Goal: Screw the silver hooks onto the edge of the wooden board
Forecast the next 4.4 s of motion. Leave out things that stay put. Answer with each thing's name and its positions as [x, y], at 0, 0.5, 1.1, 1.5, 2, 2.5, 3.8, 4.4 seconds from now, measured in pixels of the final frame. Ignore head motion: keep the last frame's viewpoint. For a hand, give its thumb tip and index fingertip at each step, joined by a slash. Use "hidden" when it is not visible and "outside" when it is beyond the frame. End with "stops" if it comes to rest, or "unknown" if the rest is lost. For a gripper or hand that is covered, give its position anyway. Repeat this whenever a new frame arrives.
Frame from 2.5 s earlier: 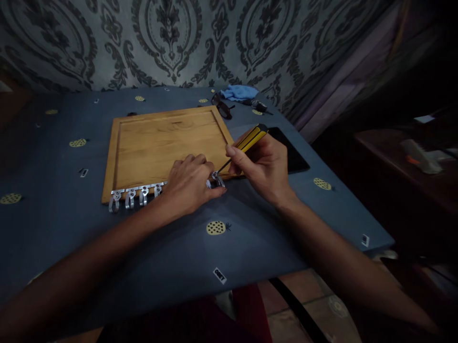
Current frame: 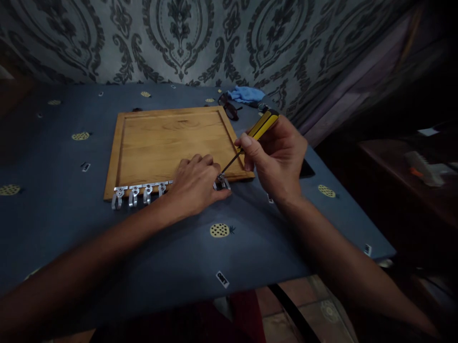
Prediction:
right hand: [238, 135]/[245, 137] [229, 143]/[243, 144] [234, 146]/[237, 142] [241, 144]/[236, 134] [239, 138]/[254, 145] [230, 146]/[249, 149] [228, 150]/[240, 148] [230, 146]/[245, 149]

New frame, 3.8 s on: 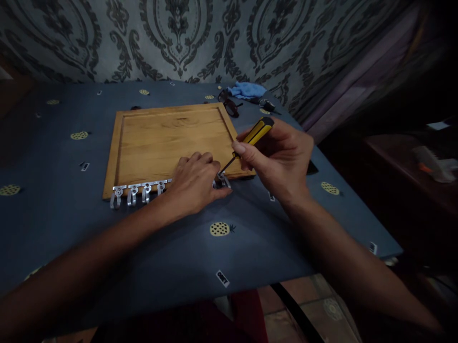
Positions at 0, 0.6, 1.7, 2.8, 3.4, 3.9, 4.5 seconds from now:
right hand: [226, 147]/[239, 145] [228, 143]/[244, 146] [230, 155]/[237, 141] [226, 148]/[247, 148] [226, 154]/[240, 147] [226, 151]/[240, 147] [231, 144]/[246, 145]

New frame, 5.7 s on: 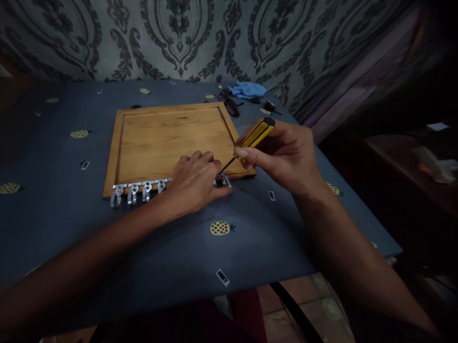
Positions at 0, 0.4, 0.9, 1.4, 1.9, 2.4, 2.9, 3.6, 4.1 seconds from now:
yellow and black screwdriver: [249, 142] [258, 134] [249, 140] [248, 142] [247, 146] [244, 144] [248, 139] [245, 140] [251, 134]
right hand: [230, 158]/[237, 149] [231, 144]/[245, 139] [224, 151]/[237, 145] [233, 152]/[232, 145] [225, 162]/[237, 151] [224, 160]/[234, 148] [225, 153]/[240, 146] [228, 157]/[231, 145] [228, 146]/[243, 140]

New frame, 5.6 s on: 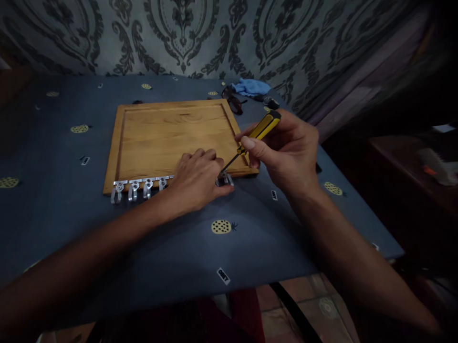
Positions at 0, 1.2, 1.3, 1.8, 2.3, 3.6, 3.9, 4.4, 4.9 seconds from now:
yellow and black screwdriver: [253, 138] [258, 136] [256, 137] [250, 138] [264, 129] [252, 141] [251, 139] [272, 130] [265, 133]
right hand: [236, 142]/[250, 142] [238, 138]/[254, 144] [238, 138]/[252, 143] [242, 142]/[238, 135] [240, 135]/[260, 137] [233, 156]/[242, 144] [230, 150]/[247, 148] [245, 132]/[266, 146] [241, 132]/[258, 146]

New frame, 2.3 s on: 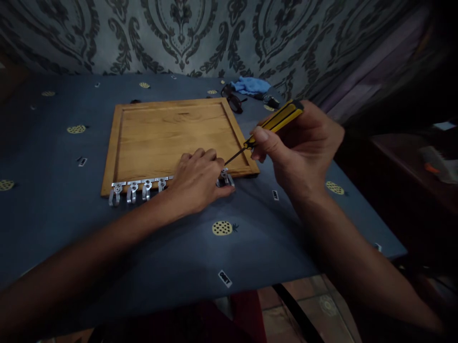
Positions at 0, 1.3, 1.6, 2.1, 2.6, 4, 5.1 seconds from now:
yellow and black screwdriver: [266, 129] [253, 141] [253, 138] [275, 129] [267, 132] [261, 135] [260, 135]
left hand: [231, 186]/[218, 173] [231, 185]/[219, 173] [231, 186]/[218, 174] [231, 187]/[219, 174] [230, 187]/[219, 174] [231, 188]/[220, 174] [55, 123]/[66, 119]
right hand: [241, 134]/[262, 137] [234, 156]/[243, 144] [231, 150]/[248, 148] [247, 131]/[267, 145] [242, 132]/[259, 146] [240, 131]/[263, 147] [235, 142]/[247, 146]

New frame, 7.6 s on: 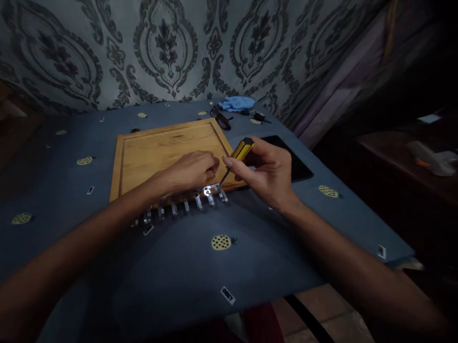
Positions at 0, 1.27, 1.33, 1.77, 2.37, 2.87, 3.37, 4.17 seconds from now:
yellow and black screwdriver: [236, 158] [236, 159] [236, 158] [242, 152] [242, 150] [206, 156] stops
left hand: [212, 171]/[214, 175] [227, 203]/[211, 188] [228, 203]/[211, 188] [226, 201]/[213, 188] [226, 200]/[214, 186] [224, 200]/[212, 190] stops
right hand: [217, 161]/[239, 169] [219, 160]/[242, 170] [220, 159]/[243, 170] [223, 151]/[241, 162] [226, 147]/[239, 155] [221, 161]/[216, 158] [226, 176]/[225, 176] [229, 176]/[226, 177]

